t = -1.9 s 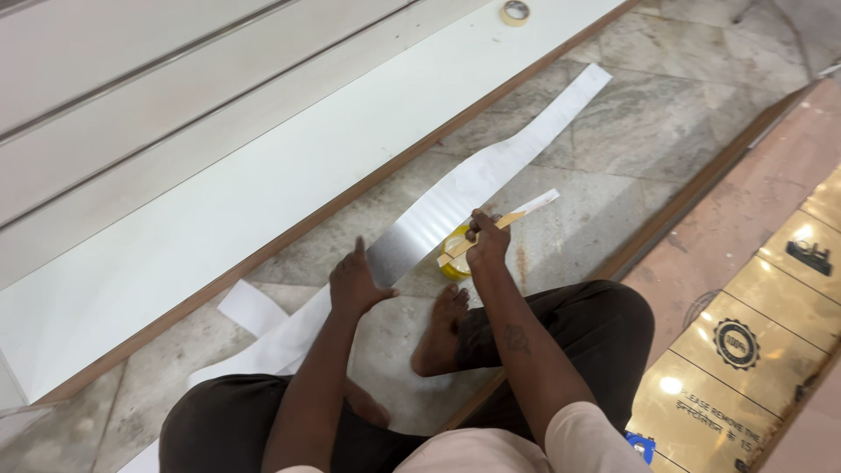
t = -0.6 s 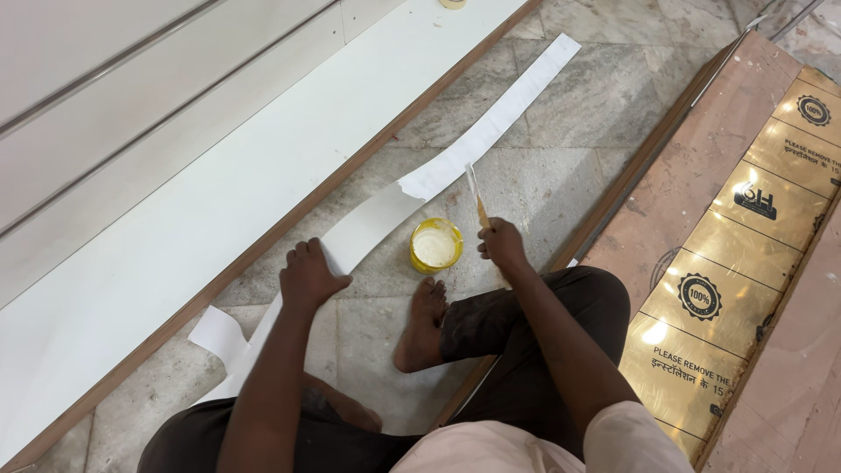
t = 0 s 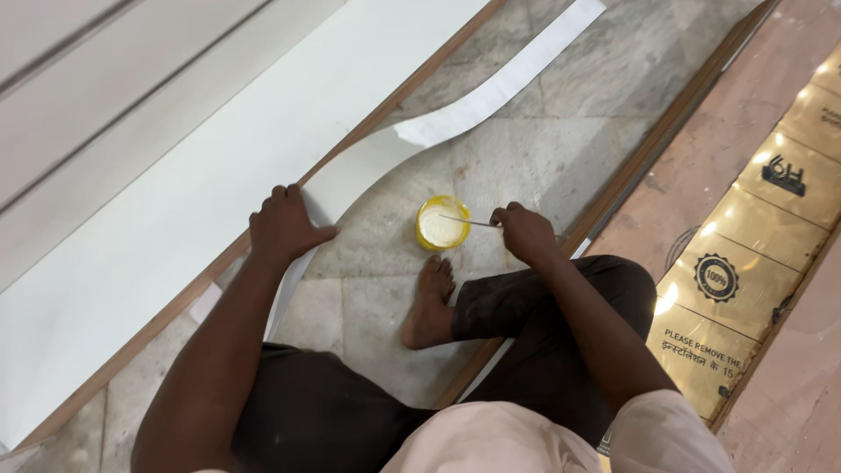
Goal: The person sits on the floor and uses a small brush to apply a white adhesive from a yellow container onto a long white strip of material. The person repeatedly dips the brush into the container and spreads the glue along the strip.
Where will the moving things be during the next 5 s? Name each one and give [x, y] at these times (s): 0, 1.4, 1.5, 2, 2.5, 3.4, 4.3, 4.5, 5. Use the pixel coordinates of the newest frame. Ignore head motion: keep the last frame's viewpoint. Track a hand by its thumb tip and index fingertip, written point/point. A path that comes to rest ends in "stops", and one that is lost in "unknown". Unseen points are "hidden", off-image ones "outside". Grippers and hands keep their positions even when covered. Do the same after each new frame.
long white strip: [335, 188] [387, 216] [388, 217] [389, 218] [388, 220] [382, 223] [375, 227] [370, 232] [368, 233]
flat glue spreader stick: [497, 226] [490, 238] [491, 236] [470, 216] [456, 221] [448, 241] [440, 223] [453, 198] [454, 190]
left hand: [334, 238]/[292, 194] [375, 265]/[348, 224] [377, 267]/[348, 225] [379, 266]/[351, 224] [379, 265]/[351, 224] [377, 269]/[346, 228] [371, 275]/[340, 229] [365, 282]/[334, 236] [363, 282]/[331, 235]
right hand: [508, 226]/[497, 224] [503, 243]/[497, 241] [502, 240]/[496, 237] [476, 216]/[475, 213] [460, 230]/[454, 223] [462, 247]/[455, 240] [447, 231]/[444, 218] [462, 208]/[461, 199] [464, 201]/[463, 190]

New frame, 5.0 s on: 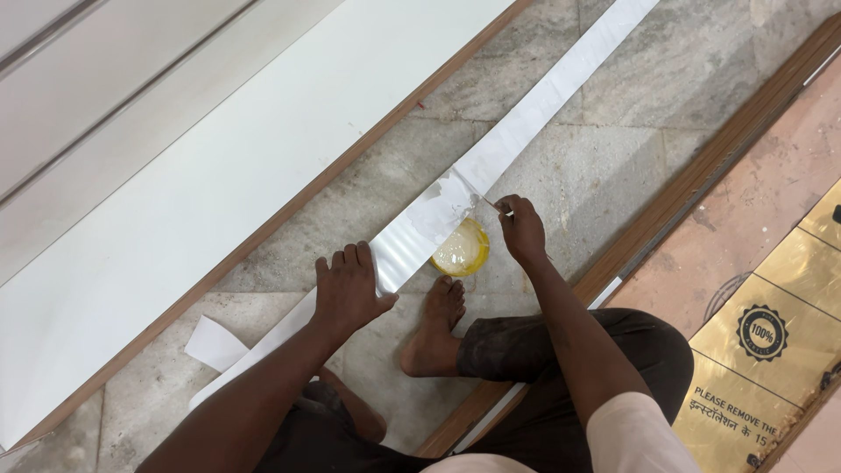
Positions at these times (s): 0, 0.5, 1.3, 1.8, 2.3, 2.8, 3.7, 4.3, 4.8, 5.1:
flat glue spreader stick: [490, 204] [465, 210] [497, 196] [490, 201] [491, 240] [495, 215] [506, 237] [471, 231] [474, 239] [458, 242]
left hand: [391, 300]/[360, 250] [391, 299]/[360, 248] [393, 296]/[362, 249] [395, 294]/[362, 247] [396, 293]/[363, 246] [400, 292]/[368, 246] [404, 289]/[372, 246] [408, 288]/[376, 241] stops
right hand: [500, 216]/[501, 205] [481, 217]/[474, 207] [499, 212]/[502, 203] [499, 215]/[498, 206] [497, 256]/[497, 244] [499, 228]/[498, 218] [510, 255]/[510, 243] [468, 247]/[470, 234] [473, 243]/[469, 232] [454, 245]/[453, 231]

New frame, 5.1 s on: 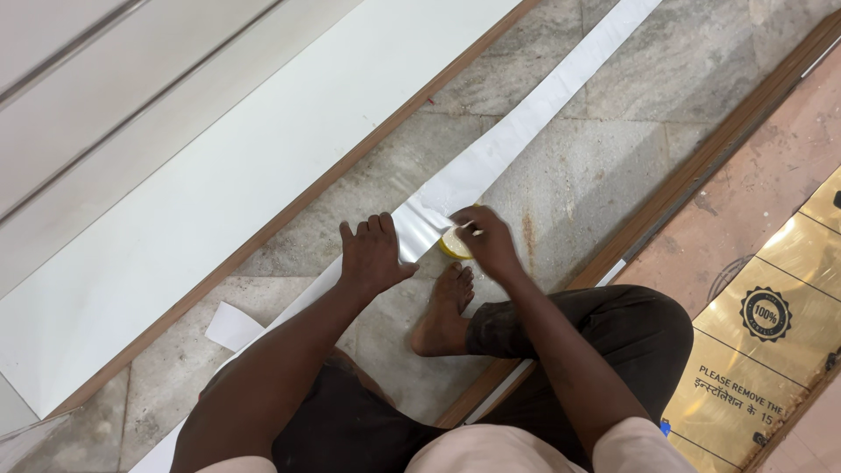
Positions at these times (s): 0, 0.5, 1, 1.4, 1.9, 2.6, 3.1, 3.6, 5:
long white strip: [414, 226] [412, 216] [408, 212] stops
flat glue spreader stick: [463, 227] [507, 228] [496, 239] [515, 238] [511, 231] [511, 238] [524, 235] [491, 233] [450, 250]
left hand: [413, 270]/[381, 224] [409, 263]/[375, 204] [406, 261]/[372, 199] [402, 259]/[369, 197] [403, 259]/[370, 197] [403, 260]/[370, 199] [403, 258]/[373, 199] [408, 259]/[378, 200] [416, 252]/[382, 186]
right hand: [459, 230]/[457, 216] [492, 230]/[493, 230] [499, 235]/[497, 232] [518, 243]/[518, 241] [510, 242]/[510, 239] [510, 228]/[517, 257] [523, 227]/[531, 256] [490, 217]/[498, 250] [452, 248]/[448, 248]

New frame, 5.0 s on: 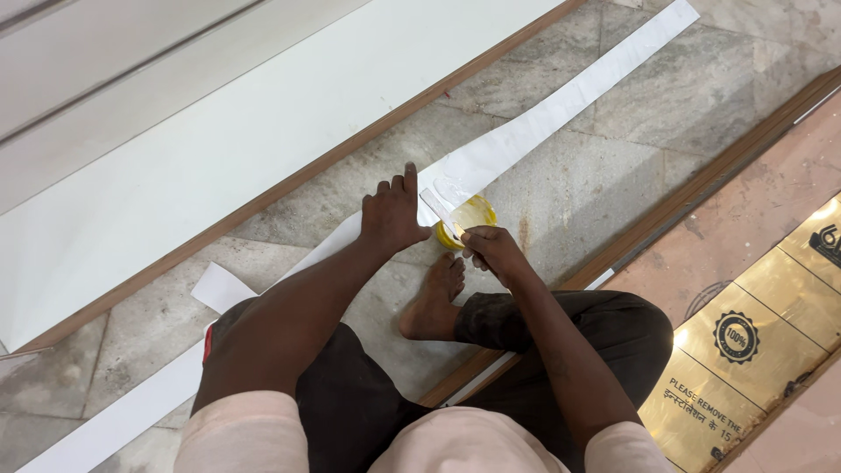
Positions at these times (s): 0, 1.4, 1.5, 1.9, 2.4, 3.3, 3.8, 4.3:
long white strip: [431, 192] [424, 195] [419, 194] [380, 214] [366, 222] [384, 205] [371, 198] [379, 197]
flat glue spreader stick: [461, 239] [475, 216] [473, 213] [480, 199] [488, 188] [478, 207] [491, 194] [471, 196]
left hand: [429, 235]/[405, 166] [416, 242]/[404, 162] [406, 243]/[395, 164] [320, 288]/[310, 240] [210, 337]/[194, 274] [367, 251]/[342, 202] [353, 250]/[326, 197] [365, 247]/[337, 197]
right hand: [464, 236]/[458, 238] [456, 202]/[473, 203] [455, 198]/[470, 200] [463, 185]/[481, 184] [471, 173]/[489, 173] [476, 187]/[478, 191] [491, 203]/[492, 188] [475, 202]/[467, 187]

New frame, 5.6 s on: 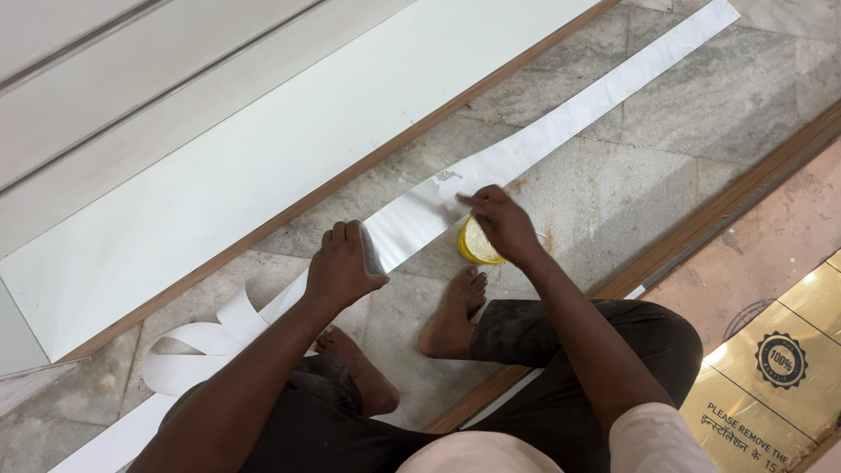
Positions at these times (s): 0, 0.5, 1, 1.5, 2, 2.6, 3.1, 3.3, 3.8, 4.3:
flat glue spreader stick: [478, 210] [503, 218] [488, 226] [523, 237] [515, 228] [508, 214] [477, 219] [471, 220] [511, 246] [474, 247]
right hand: [475, 214]/[462, 199] [502, 220]/[495, 206] [490, 245]/[489, 218] [523, 242]/[515, 220] [514, 232]/[509, 211] [517, 224]/[508, 205] [487, 228]/[469, 206] [484, 233]/[470, 208] [517, 267]/[505, 240] [486, 257]/[471, 234]

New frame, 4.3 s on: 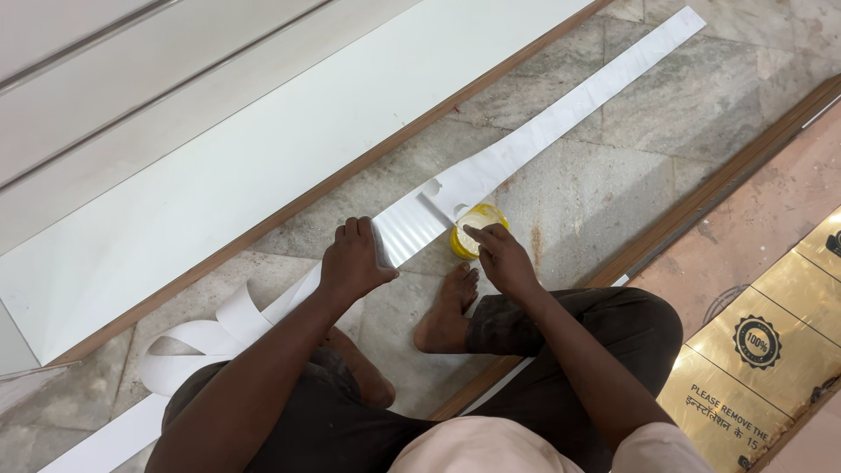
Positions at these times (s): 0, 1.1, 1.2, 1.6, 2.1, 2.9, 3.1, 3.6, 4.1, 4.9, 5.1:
long white strip: [402, 227] [405, 222] [406, 221] [404, 221] [403, 217] [409, 208] [412, 207] [413, 207] [414, 210] [423, 217] [423, 218]
flat glue spreader stick: [472, 239] [488, 250] [501, 233] [533, 245] [529, 229] [517, 240] [521, 243] [514, 240] [512, 238] [500, 232] [489, 236]
left hand: [394, 277]/[365, 229] [398, 273]/[369, 224] [398, 273]/[368, 225] [396, 272]/[365, 223] [399, 266]/[364, 214] [405, 255]/[372, 211] [407, 253]/[375, 210] [409, 255]/[377, 210] [411, 257]/[378, 213] [418, 263]/[389, 220] [419, 262]/[392, 222]
right hand: [484, 248]/[468, 227] [497, 259]/[483, 233] [507, 257]/[494, 231] [539, 261]/[525, 237] [513, 233]/[516, 235] [523, 253]/[528, 246] [525, 247]/[527, 248] [515, 250]/[516, 245] [519, 233]/[513, 246] [502, 223]/[497, 246] [487, 234]/[497, 250]

